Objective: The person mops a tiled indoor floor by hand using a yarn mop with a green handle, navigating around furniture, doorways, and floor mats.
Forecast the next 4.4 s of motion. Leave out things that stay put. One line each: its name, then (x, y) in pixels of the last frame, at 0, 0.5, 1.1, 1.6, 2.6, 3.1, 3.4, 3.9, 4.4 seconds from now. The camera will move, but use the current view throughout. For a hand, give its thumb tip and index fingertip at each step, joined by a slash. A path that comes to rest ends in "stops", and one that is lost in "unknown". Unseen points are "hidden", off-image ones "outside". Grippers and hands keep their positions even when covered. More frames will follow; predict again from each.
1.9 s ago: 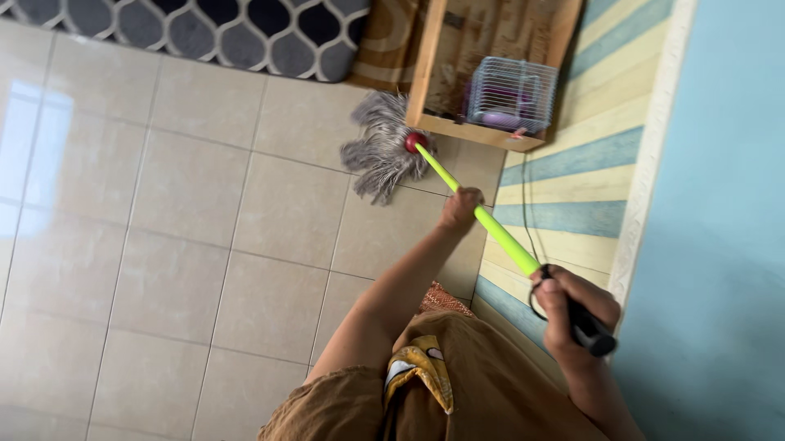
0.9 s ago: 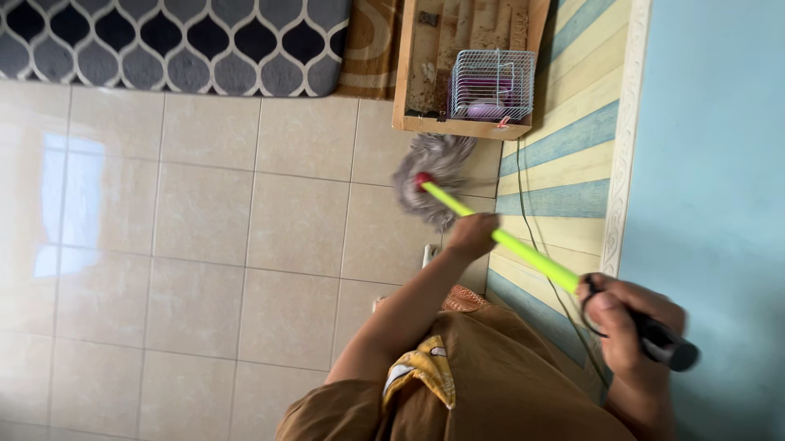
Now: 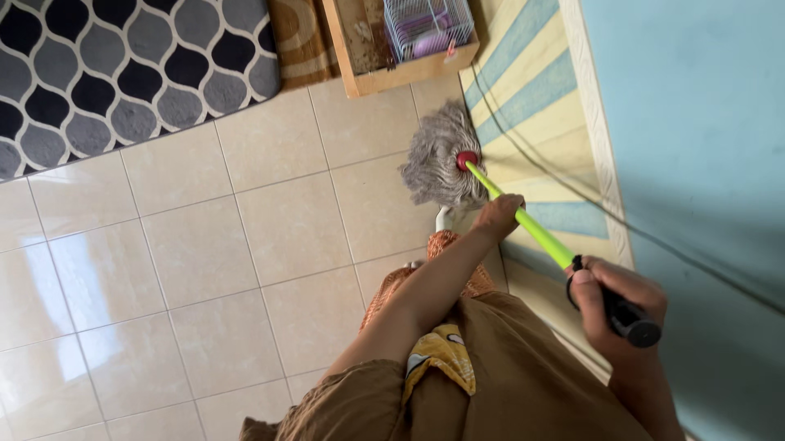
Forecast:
yarn mop with green handle: (493, 190) (373, 259) (488, 273) (461, 318) (545, 390) outside outside outside outside
left hand: (522, 211)/(520, 207) (412, 269)/(410, 261) (517, 286)/(519, 279) (486, 304)/(482, 302) (563, 367)/(558, 363) (473, 418)/(471, 412) outside outside outside
right hand: (578, 272)/(577, 282) (511, 325)/(510, 339) (606, 411)/(598, 414) outside outside outside outside outside outside

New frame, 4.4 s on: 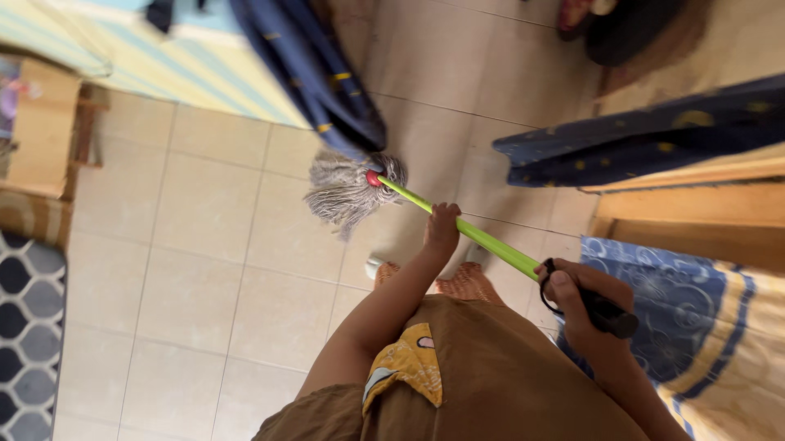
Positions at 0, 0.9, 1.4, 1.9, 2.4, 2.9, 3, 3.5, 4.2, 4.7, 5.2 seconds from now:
yarn mop with green handle: (424, 205) (601, 217) (432, 214) (577, 238) (625, 274) (427, 289) (395, 292) (485, 332) (565, 381) (414, 378) outside
left hand: (452, 222)/(456, 214) (595, 260)/(593, 252) (439, 218)/(438, 219) (577, 264)/(576, 263) (604, 302)/(601, 298) (444, 295)/(439, 290) (413, 290)/(408, 287) (487, 338)/(492, 336) (557, 388)/(556, 378) (429, 364)/(423, 357) (548, 435)/(547, 432)
right hand: (558, 274)/(545, 270) (754, 340)/(746, 332) (563, 246)/(554, 250) (758, 351)/(757, 332) (700, 403)/(706, 393) (565, 401)/(561, 387) (515, 387)/(516, 377) outside outside outside outside

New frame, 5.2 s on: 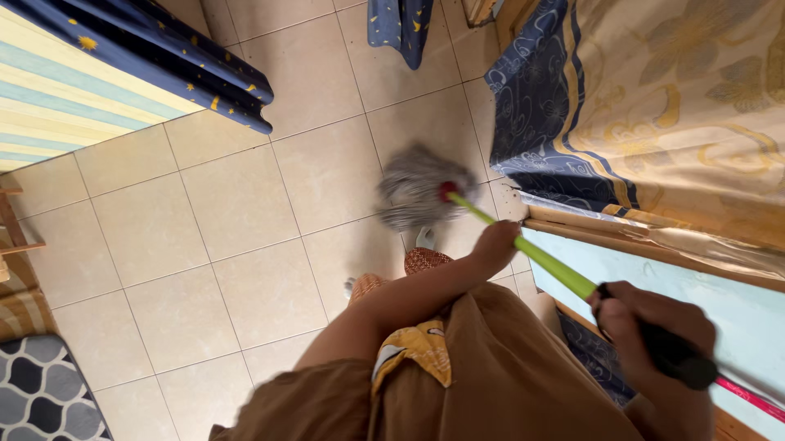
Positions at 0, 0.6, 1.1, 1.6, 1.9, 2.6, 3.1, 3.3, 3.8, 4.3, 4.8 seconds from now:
yarn mop with green handle: (486, 219) (376, 217) (140, 273) (1, 316) (112, 263) (223, 202) (64, 228) outside (34, 194) (84, 198) (1, 285)
left hand: (517, 241)/(515, 240) (441, 229)/(432, 228) (210, 253)/(197, 244) (179, 295)/(143, 292) (200, 231)/(164, 218) (299, 188)/(292, 173) (140, 210)/(128, 201) (80, 227)/(47, 228) (156, 188)/(134, 172) (203, 210)/(190, 193) (117, 263)/(96, 260)
right hand: (608, 304)/(607, 291) (470, 311)/(474, 313) (173, 269)/(199, 277) (50, 276)/(71, 278) (129, 229)/(142, 233) (283, 176)/(287, 184) (89, 208)/(105, 213) (3, 248)/(14, 250) outside outside/(7, 282) outside

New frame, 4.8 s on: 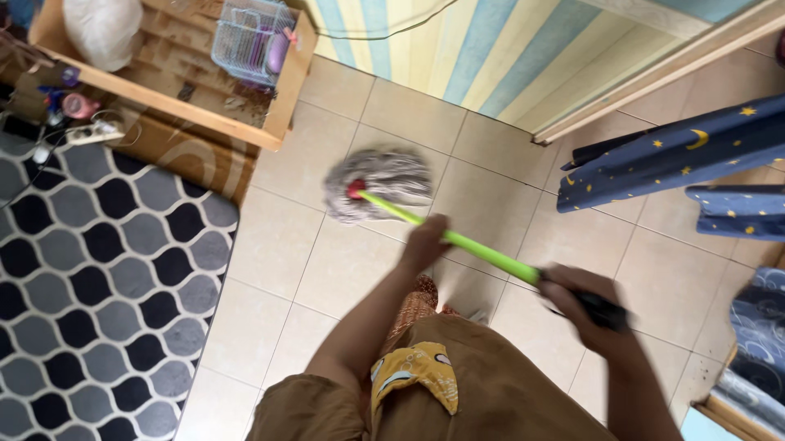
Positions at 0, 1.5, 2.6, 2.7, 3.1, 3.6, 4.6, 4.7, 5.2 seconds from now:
yarn mop with green handle: (413, 219) (515, 383) (361, 362) (397, 389) (411, 418) (315, 388) outside outside outside
left hand: (456, 243)/(443, 230) (542, 393)/(541, 377) (400, 356)/(394, 353) (433, 387)/(428, 381) (448, 429)/(449, 409) (344, 362)/(342, 359) outside outside (455, 411)/(455, 404)
right hand: (548, 289)/(539, 282) outside outside outside outside outside outside outside outside

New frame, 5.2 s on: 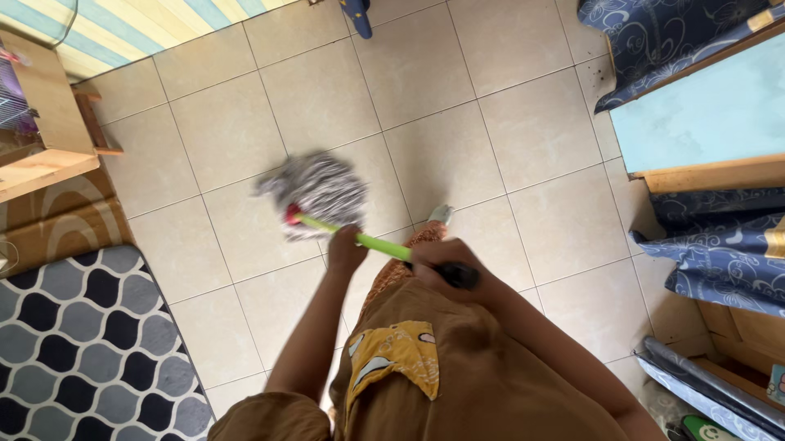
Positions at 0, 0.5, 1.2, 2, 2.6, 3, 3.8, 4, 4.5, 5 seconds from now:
yarn mop with green handle: (331, 229) (395, 175) (557, 68) (486, 134) (707, 116) (753, 194) (550, 233) (488, 257) (620, 256) (752, 256)
left hand: (365, 240)/(362, 235) (426, 200)/(428, 194) (548, 122)/(550, 120) (495, 178)/(501, 172) (665, 174)/(664, 171) (699, 254)/(700, 250) (542, 259)/(541, 259) (497, 263)/(493, 263) (619, 278)/(612, 279) (724, 282)/(711, 280)
right hand: (421, 271)/(423, 274) (498, 211)/(492, 213) (570, 141)/(584, 151) (633, 174)/(625, 176) outside outside (761, 301)/(747, 306) (648, 274)/(631, 270) outside outside

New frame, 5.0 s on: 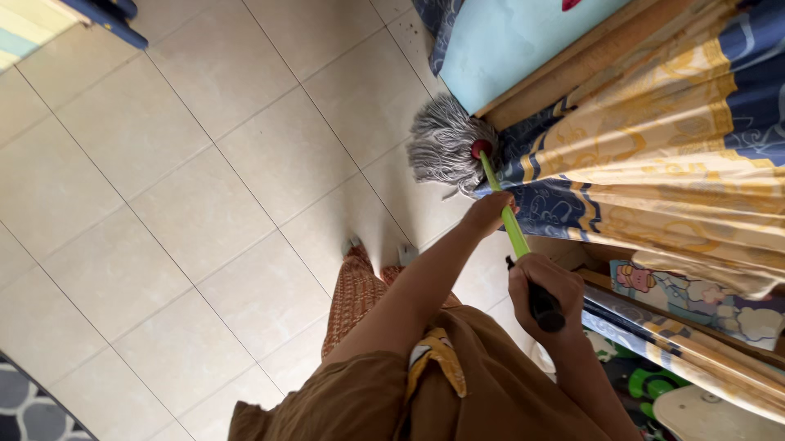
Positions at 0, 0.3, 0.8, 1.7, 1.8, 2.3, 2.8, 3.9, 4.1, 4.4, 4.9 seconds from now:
yarn mop with green handle: (495, 186) (465, 216) (288, 307) (284, 273) (271, 277) (114, 339) (102, 344) (87, 344) (15, 406) outside (105, 377)
left hand: (518, 210)/(510, 211) (497, 235)/(493, 230) (323, 279)/(315, 276) (366, 232)/(354, 228) (353, 234)/(342, 231) (188, 276)/(177, 275) (152, 285)/(149, 283) (177, 283)/(170, 276) (107, 332)/(99, 332) (69, 381)/(70, 380) (214, 317)/(215, 316)
right hand: (515, 270)/(518, 277) (583, 322)/(588, 326) (377, 321)/(379, 322) (354, 309)/(360, 307) (336, 311)/(342, 309) (123, 338)/(139, 336) (115, 323)/(118, 318) (91, 289)/(110, 303) outside/(5, 375) outside outside

